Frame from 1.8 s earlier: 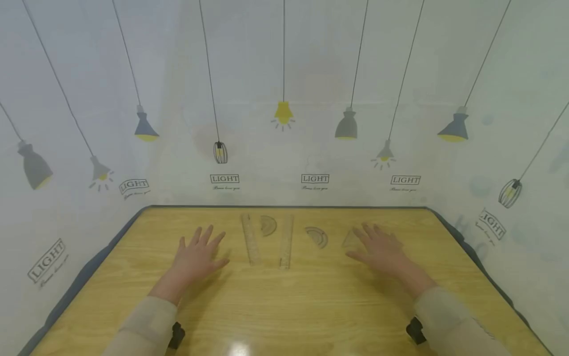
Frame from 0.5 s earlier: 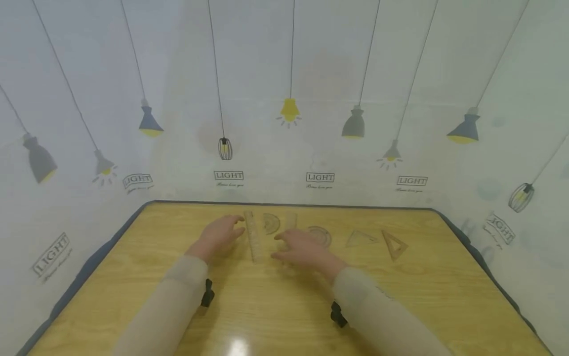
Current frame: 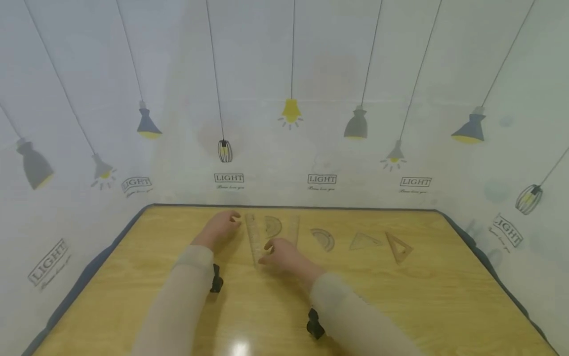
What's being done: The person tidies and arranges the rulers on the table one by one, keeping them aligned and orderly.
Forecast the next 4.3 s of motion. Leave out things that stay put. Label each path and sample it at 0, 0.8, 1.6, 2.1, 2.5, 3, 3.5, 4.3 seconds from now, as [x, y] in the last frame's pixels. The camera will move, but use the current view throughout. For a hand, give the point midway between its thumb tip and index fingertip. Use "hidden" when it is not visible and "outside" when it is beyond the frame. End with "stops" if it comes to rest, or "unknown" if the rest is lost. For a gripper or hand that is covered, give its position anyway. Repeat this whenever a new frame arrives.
clear straight ruler: [254, 238] [255, 240] [254, 237] [251, 236] [247, 240] [243, 255] [236, 269] [223, 287]
left hand: [244, 217] [250, 211] [250, 211] [247, 207] [243, 210] [241, 219] [236, 229] [228, 242]
right hand: [264, 252] [262, 256] [262, 256] [259, 252] [255, 258] [248, 273] [243, 287] [232, 307]

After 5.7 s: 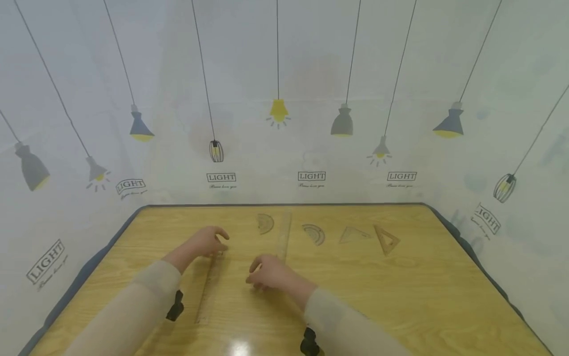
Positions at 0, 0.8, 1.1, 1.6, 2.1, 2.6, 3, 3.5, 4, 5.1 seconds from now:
clear straight ruler: [284, 238] [284, 238] [284, 238] [284, 238] [283, 239] [283, 239] [284, 238] [281, 237] [276, 245] [257, 266]
left hand: [232, 240] [264, 240] [276, 246] [281, 254] [279, 254] [278, 256] [277, 255] [275, 255] [271, 265] [253, 288]
right hand: [251, 272] [291, 233] [292, 226] [291, 218] [289, 215] [290, 218] [290, 215] [286, 210] [284, 214] [260, 228]

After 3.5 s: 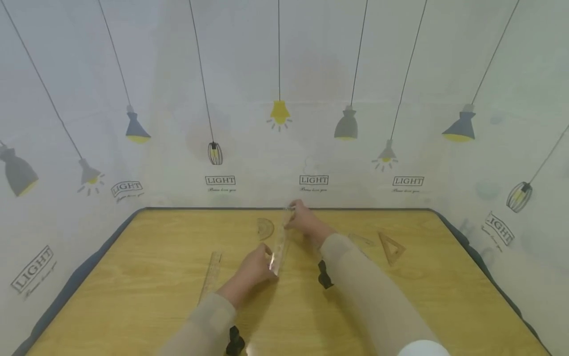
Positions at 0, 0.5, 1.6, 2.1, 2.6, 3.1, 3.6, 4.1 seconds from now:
clear straight ruler: [281, 244] [276, 253] [256, 276] [241, 286] [233, 294] [226, 293] stops
left hand: [275, 262] [270, 273] [251, 298] [240, 313] [230, 322] [223, 325] [221, 326] [219, 317]
right hand: [287, 214] [284, 219] [260, 234] [247, 241] [243, 248] stops

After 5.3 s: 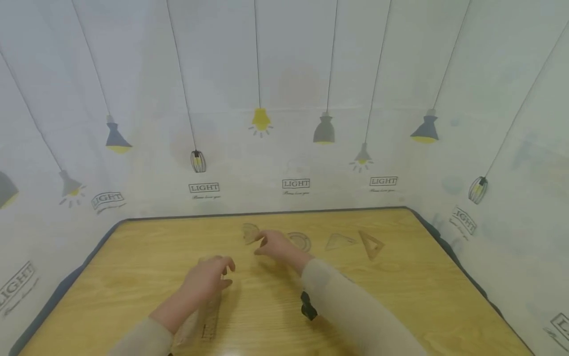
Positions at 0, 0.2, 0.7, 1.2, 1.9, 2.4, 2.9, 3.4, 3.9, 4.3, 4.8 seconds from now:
left hand: [236, 274] [237, 266] [242, 250] [246, 240] [248, 225] [248, 228] [247, 227] [246, 227] [242, 225] [238, 225] [240, 234]
right hand: [257, 243] [261, 242] [265, 233] [260, 231] [258, 231] [257, 233] [255, 233] [254, 232] [253, 224] [253, 226] [258, 234]

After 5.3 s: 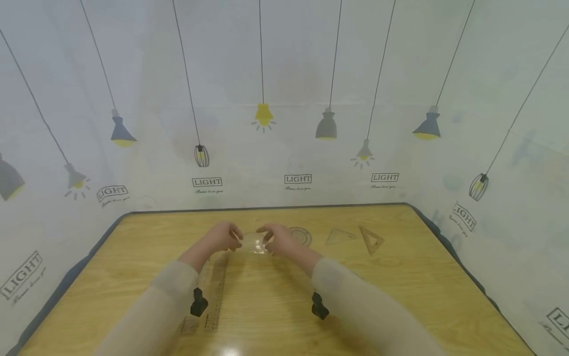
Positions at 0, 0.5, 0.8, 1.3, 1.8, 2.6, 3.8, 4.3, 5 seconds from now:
clear protractor: [253, 243] [255, 258] [254, 265] [251, 283] [246, 299] [241, 313] [242, 315] [252, 312] [252, 312]
left hand: [244, 239] [244, 252] [243, 258] [239, 273] [234, 288] [231, 300] [233, 298] [251, 284] [272, 265]
right hand: [263, 237] [265, 248] [263, 255] [260, 270] [257, 286] [255, 298] [258, 293] [271, 279] [291, 261]

